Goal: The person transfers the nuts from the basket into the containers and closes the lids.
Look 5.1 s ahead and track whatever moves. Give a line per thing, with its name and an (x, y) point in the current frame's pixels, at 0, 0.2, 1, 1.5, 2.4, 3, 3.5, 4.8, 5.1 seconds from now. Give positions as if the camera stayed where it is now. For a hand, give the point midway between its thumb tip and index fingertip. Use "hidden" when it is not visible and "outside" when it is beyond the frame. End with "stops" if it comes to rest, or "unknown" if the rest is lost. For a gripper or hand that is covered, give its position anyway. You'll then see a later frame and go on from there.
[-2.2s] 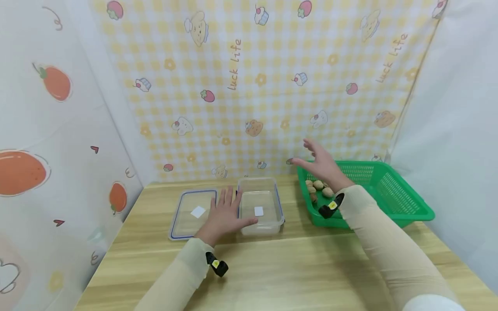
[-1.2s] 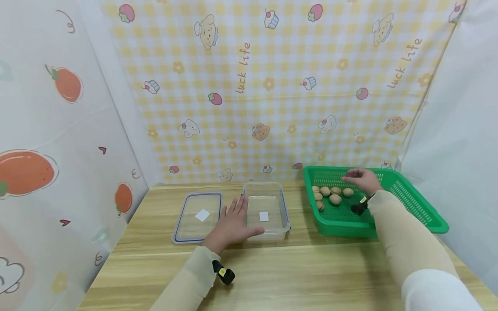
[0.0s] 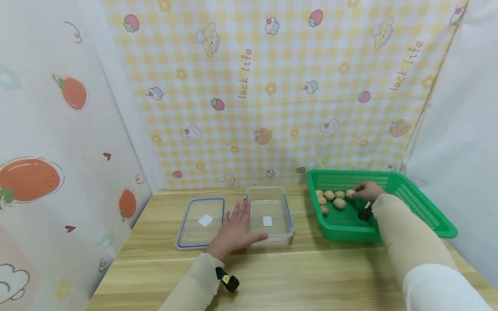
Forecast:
walnut: (351, 194) (351, 185) (317, 170) (286, 175) (259, 192) (255, 200) stops
right hand: (350, 194) (350, 186) (314, 171) (284, 177) (255, 195) (252, 204) (251, 201) (319, 165) (330, 175)

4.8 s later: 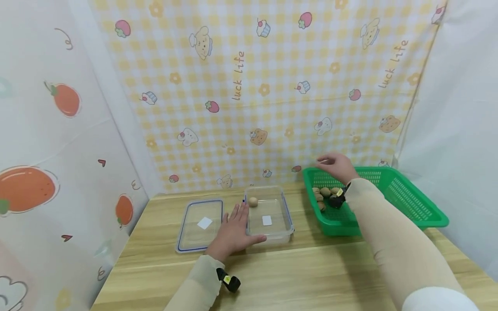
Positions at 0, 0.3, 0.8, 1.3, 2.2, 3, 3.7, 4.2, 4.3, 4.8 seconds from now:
walnut: (335, 199) (335, 199) (335, 199) (335, 199) (335, 187) (314, 173) (288, 174) (271, 184) (268, 187) (259, 200)
right hand: (314, 163) (324, 172) (332, 184) (332, 195) (333, 187) (313, 171) (285, 175) (268, 187) (264, 189) (256, 203)

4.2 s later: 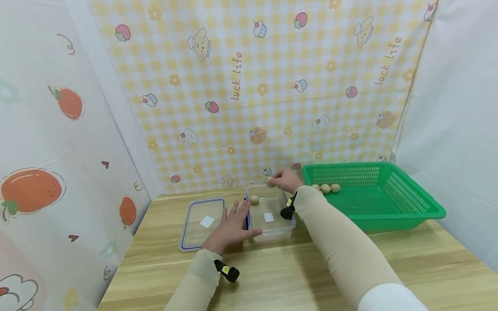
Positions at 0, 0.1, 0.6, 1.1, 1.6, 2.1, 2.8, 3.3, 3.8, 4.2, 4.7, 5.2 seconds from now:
walnut: (271, 181) (267, 184) (259, 197) (254, 203) stops
right hand: (268, 185) (265, 186) (257, 200) (252, 207) (252, 207) (253, 206) (273, 166) (311, 159) (329, 167) (334, 179) (332, 188) (333, 189)

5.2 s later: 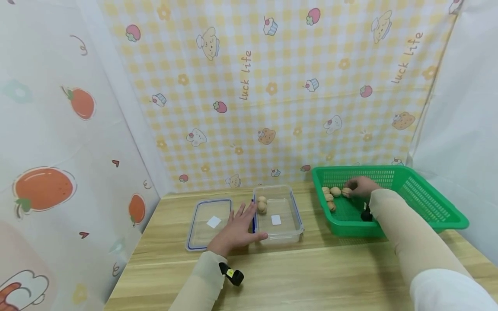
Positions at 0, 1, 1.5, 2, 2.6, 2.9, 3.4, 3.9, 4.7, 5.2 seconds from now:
walnut: (347, 192) (343, 177) (337, 172) (327, 172) (307, 174) (300, 175) (288, 181) (279, 188) (268, 204) (266, 213)
right hand: (344, 192) (339, 178) (332, 170) (322, 171) (302, 174) (294, 175) (283, 181) (274, 189) (264, 207) (263, 219)

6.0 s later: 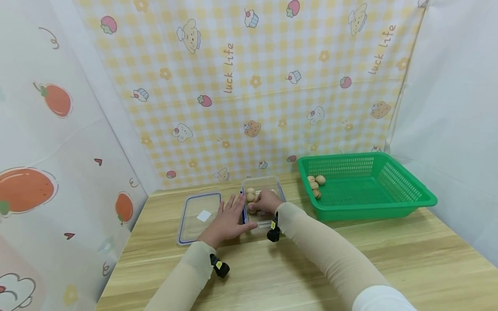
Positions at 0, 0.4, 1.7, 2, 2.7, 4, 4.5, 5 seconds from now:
walnut: (321, 180) (321, 180) (321, 180) (321, 180) (321, 181) (316, 167) (307, 167) (293, 168)
right hand: (250, 211) (251, 210) (305, 157) (313, 163) (318, 179) (313, 167) (304, 167) (290, 168)

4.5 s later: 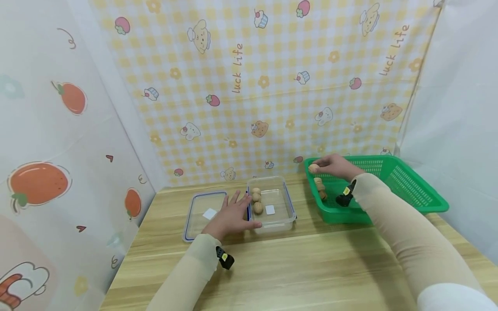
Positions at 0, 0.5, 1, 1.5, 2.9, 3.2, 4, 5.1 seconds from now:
walnut: (314, 168) (300, 169) (284, 177) (268, 189) (258, 213) stops
right hand: (311, 168) (297, 169) (279, 177) (264, 189) (254, 212) (255, 213) (275, 169) (314, 171)

